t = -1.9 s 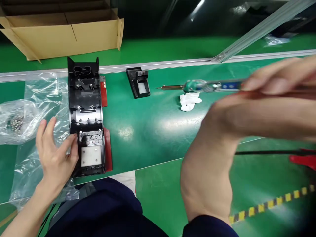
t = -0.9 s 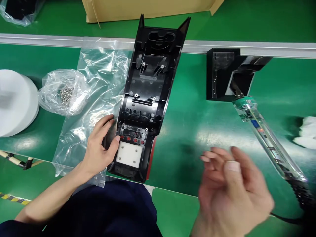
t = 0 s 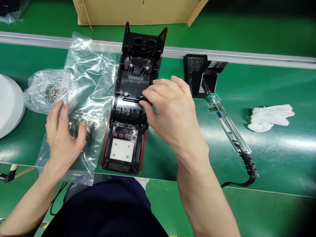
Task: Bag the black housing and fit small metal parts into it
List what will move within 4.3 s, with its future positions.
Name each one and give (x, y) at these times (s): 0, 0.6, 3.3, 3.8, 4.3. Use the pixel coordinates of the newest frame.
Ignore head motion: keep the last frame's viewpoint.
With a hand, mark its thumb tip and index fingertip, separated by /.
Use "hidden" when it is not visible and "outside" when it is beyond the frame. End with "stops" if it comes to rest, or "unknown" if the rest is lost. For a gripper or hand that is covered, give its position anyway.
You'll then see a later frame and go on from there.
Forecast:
black plastic housing: (133, 104) (133, 103) (120, 141) (121, 141) (125, 136)
left hand: (85, 123)/(70, 100) (77, 119)/(65, 100) unknown
right hand: (151, 95)/(143, 97) (148, 93)/(141, 99) (137, 86)/(132, 94) (136, 85)/(129, 90) (149, 72)/(139, 86)

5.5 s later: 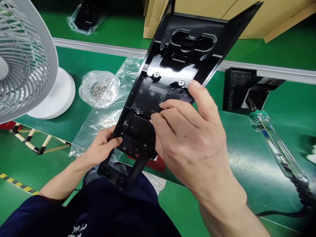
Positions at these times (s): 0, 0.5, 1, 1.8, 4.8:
black plastic housing: (156, 109) (155, 107) (117, 112) (123, 119) outside
clear plastic bag: (109, 115) (109, 115) (104, 131) (103, 123) (176, 13)
left hand: (123, 137)/(124, 141) (119, 136)/(122, 134) (96, 120)/(98, 121) (113, 128)/(115, 118) unknown
right hand: (159, 112)/(156, 122) (158, 113)/(157, 123) (130, 103)/(129, 107) (137, 110)/(131, 110) unknown

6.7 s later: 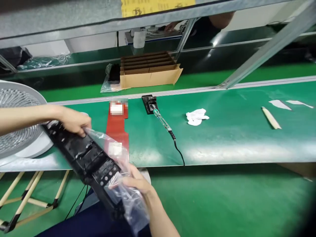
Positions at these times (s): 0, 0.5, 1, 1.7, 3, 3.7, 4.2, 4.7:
black plastic housing: (85, 165) (113, 125) (111, 126) (115, 123) stops
clear plastic bag: (116, 174) (123, 133) (123, 136) (125, 128) (128, 126) stops
left hand: (81, 139)/(79, 139) (119, 101)/(125, 103) (97, 120)/(105, 127) (109, 117)/(109, 114) (110, 123)/(109, 112) (81, 126)/(82, 126) (78, 120)/(78, 121) (83, 126)/(77, 125)
right hand: (122, 182)/(111, 160) (118, 149)/(119, 137) (114, 147)/(116, 139) (121, 141)/(121, 143) (121, 131)/(123, 120) (120, 147)/(119, 147) (111, 128)/(103, 129) (79, 117)/(83, 115)

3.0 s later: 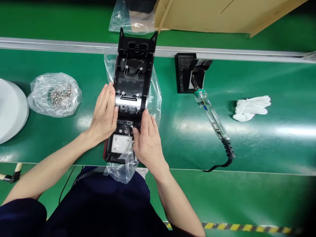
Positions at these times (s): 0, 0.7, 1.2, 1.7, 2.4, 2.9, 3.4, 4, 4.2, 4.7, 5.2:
left hand: (117, 109)/(116, 85) (62, 110)/(65, 106) (54, 97)/(56, 97) (68, 103)/(57, 103) (56, 100)/(53, 99) (108, 146)/(110, 145) (112, 146)/(115, 145) (95, 122)/(96, 121) (98, 124)/(100, 124) (98, 123)/(101, 122) (93, 127)/(94, 124)
right hand: (136, 127)/(144, 108) (137, 166)/(135, 164) (124, 138)/(105, 133) (55, 89)/(61, 89) (113, 161)/(106, 166) (149, 153)/(151, 147) (145, 155)/(147, 153) (140, 124)/(137, 125) (135, 119)/(134, 123) (138, 124)/(135, 124) (139, 127)/(134, 124)

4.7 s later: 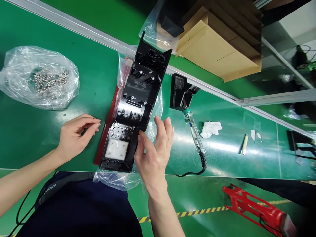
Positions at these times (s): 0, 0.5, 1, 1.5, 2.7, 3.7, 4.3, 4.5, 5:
left hand: (98, 125)/(102, 124) (96, 130)/(98, 126) (120, 127)/(122, 128) (123, 123)/(123, 122) (117, 123)/(119, 123) (137, 161)/(141, 167) (109, 140)/(116, 138) (89, 130)/(94, 126) (79, 129)/(83, 125)
right hand: (146, 134)/(140, 132) (144, 136)/(135, 131) (160, 159)/(157, 153) (168, 165)/(164, 160) (199, 149)/(187, 140) (156, 172)/(161, 174) (131, 146)/(127, 145) (130, 146)/(125, 147) (110, 150)/(106, 150)

